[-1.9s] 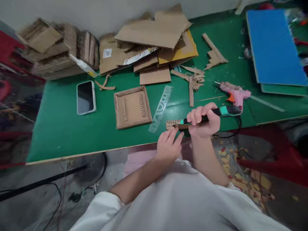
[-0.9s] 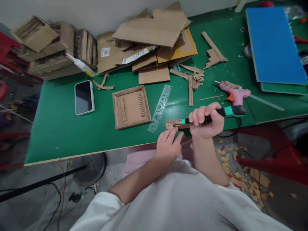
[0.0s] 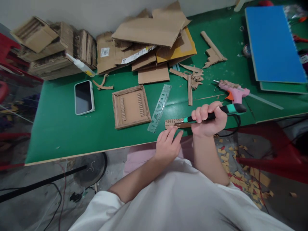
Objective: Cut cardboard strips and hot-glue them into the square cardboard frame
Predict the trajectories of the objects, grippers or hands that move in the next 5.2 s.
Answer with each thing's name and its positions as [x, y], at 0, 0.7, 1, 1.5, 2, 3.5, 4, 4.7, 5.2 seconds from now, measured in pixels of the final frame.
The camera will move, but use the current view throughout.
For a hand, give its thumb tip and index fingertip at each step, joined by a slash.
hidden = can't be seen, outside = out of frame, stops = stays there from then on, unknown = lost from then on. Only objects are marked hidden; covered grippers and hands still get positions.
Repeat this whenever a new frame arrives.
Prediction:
black and teal utility knife: [213, 115] [213, 115] [211, 115] [213, 114] [215, 114] [211, 116] [240, 109] [243, 104] [196, 107]
small corrugated cardboard strip: [178, 124] [178, 124] [178, 124] [179, 124] [178, 123] [178, 124] [179, 123] [182, 121] [182, 119]
left hand: [178, 140]/[183, 132] [178, 140]/[183, 132] [178, 140]/[182, 132] [178, 140]/[183, 132] [178, 140]/[183, 132] [179, 140]/[183, 132] [178, 140]/[184, 130] [183, 137]/[185, 126] [179, 135]/[181, 126]
right hand: [219, 106]/[211, 114] [214, 107]/[209, 115] [211, 108]/[207, 116] [215, 107]/[209, 114] [218, 107]/[213, 115] [210, 110]/[206, 117] [266, 102]/[249, 97] [262, 87]/[274, 80] [188, 109]/[190, 106]

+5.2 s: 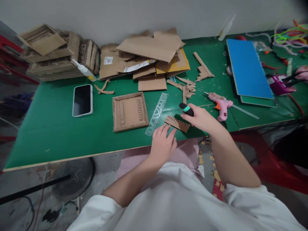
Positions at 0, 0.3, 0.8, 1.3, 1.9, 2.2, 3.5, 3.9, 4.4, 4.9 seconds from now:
black and teal utility knife: [190, 114] [192, 126] [216, 119] [204, 138] [215, 142] [208, 137] [188, 123] [192, 123] [202, 123] [212, 122]
small corrugated cardboard strip: [177, 124] [176, 125] [175, 126] [175, 126] [174, 126] [173, 128] stops
left hand: [174, 138]/[176, 130] [177, 132]/[176, 119] [177, 135]/[177, 121] [186, 141]/[188, 134] [186, 144]/[189, 134] [178, 144]/[181, 133] [171, 143]/[176, 132] [171, 143]/[177, 131] [174, 142]/[177, 130] [176, 141]/[178, 130]
right hand: [183, 115]/[185, 112] [183, 123]/[184, 117] [244, 104]/[222, 106] [224, 135]/[221, 124] [207, 143]/[205, 134] [198, 138]/[198, 130] [178, 128]/[183, 123] [183, 128]/[188, 123] [192, 126]/[197, 122] [203, 126]/[208, 122]

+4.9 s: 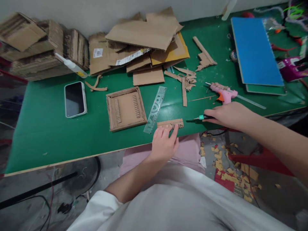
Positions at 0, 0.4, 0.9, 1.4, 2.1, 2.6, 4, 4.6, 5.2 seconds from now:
black and teal utility knife: [214, 116] [210, 120] [201, 120] [200, 120] [201, 119] [201, 120] [204, 119] stops
right hand: [205, 120]/[211, 115] [198, 122]/[198, 117] [191, 124]/[196, 120] [189, 124]/[194, 120] [190, 125]/[195, 120] [190, 124]/[194, 120] [192, 124]/[197, 120] stops

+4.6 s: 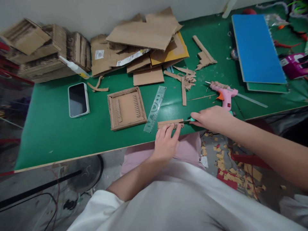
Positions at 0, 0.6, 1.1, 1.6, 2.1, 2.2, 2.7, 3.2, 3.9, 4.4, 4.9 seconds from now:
black and teal utility knife: [205, 117] [205, 118] [207, 118] [209, 118] [208, 117] [209, 118] [210, 118] [209, 118] [211, 119] [209, 119] [208, 118]
left hand: [176, 138]/[180, 126] [176, 137]/[180, 125] [176, 137]/[181, 125] [177, 137]/[181, 125] [177, 138]/[181, 125] [177, 138]/[182, 125] [179, 136]/[183, 125] [183, 137]/[184, 125] stops
right hand: [192, 122]/[198, 118] [192, 123]/[198, 119] [194, 122]/[199, 118] [195, 122]/[201, 118] [195, 122]/[200, 118] [195, 122]/[201, 118] [197, 123]/[203, 119] [196, 122]/[202, 120] [198, 123]/[204, 119] [197, 123]/[202, 120] [195, 122]/[200, 119]

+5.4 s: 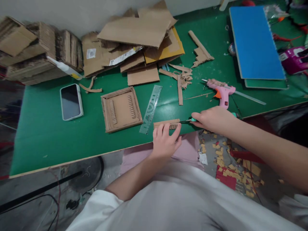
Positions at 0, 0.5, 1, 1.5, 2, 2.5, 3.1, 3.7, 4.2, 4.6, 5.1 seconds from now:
black and teal utility knife: [206, 118] [207, 118] [208, 118] [208, 118] [208, 118] [210, 119] [198, 120] [193, 119] [192, 119] [192, 119] [195, 118]
right hand: [193, 122]/[199, 119] [193, 122]/[199, 119] [194, 123]/[200, 119] [193, 122]/[199, 118] [194, 122]/[199, 119] [195, 124]/[202, 120] [185, 125]/[191, 120] [181, 123]/[187, 120] [180, 122]/[186, 120] [181, 123]/[186, 120] [185, 122]/[189, 119]

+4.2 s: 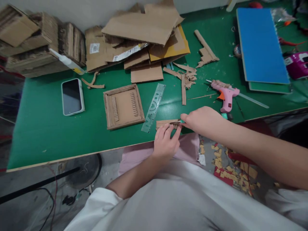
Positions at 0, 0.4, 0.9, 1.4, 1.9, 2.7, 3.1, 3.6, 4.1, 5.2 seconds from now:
black and teal utility knife: [195, 119] [195, 119] [198, 118] [207, 118] [217, 120] [200, 115] [195, 113] [192, 130] [191, 125] [196, 119]
small corrugated cardboard strip: [169, 124] [169, 125] [170, 125] [169, 124] [170, 125] [178, 118] [177, 126] [160, 113] [172, 121] [176, 120]
left hand: [176, 137]/[181, 127] [175, 138]/[181, 128] [176, 138]/[181, 128] [175, 138]/[181, 128] [176, 138]/[181, 128] [181, 124]/[176, 113] [177, 123]/[176, 128] [159, 114]/[157, 115] [172, 123]/[169, 121] [175, 135]/[179, 132]
right hand: [183, 122]/[189, 121] [184, 123]/[189, 120] [188, 123]/[192, 120] [194, 123]/[199, 119] [200, 123]/[207, 119] [188, 113]/[194, 109] [182, 113]/[188, 109] [184, 124]/[188, 123] [176, 126]/[182, 123] [183, 122]/[185, 115]

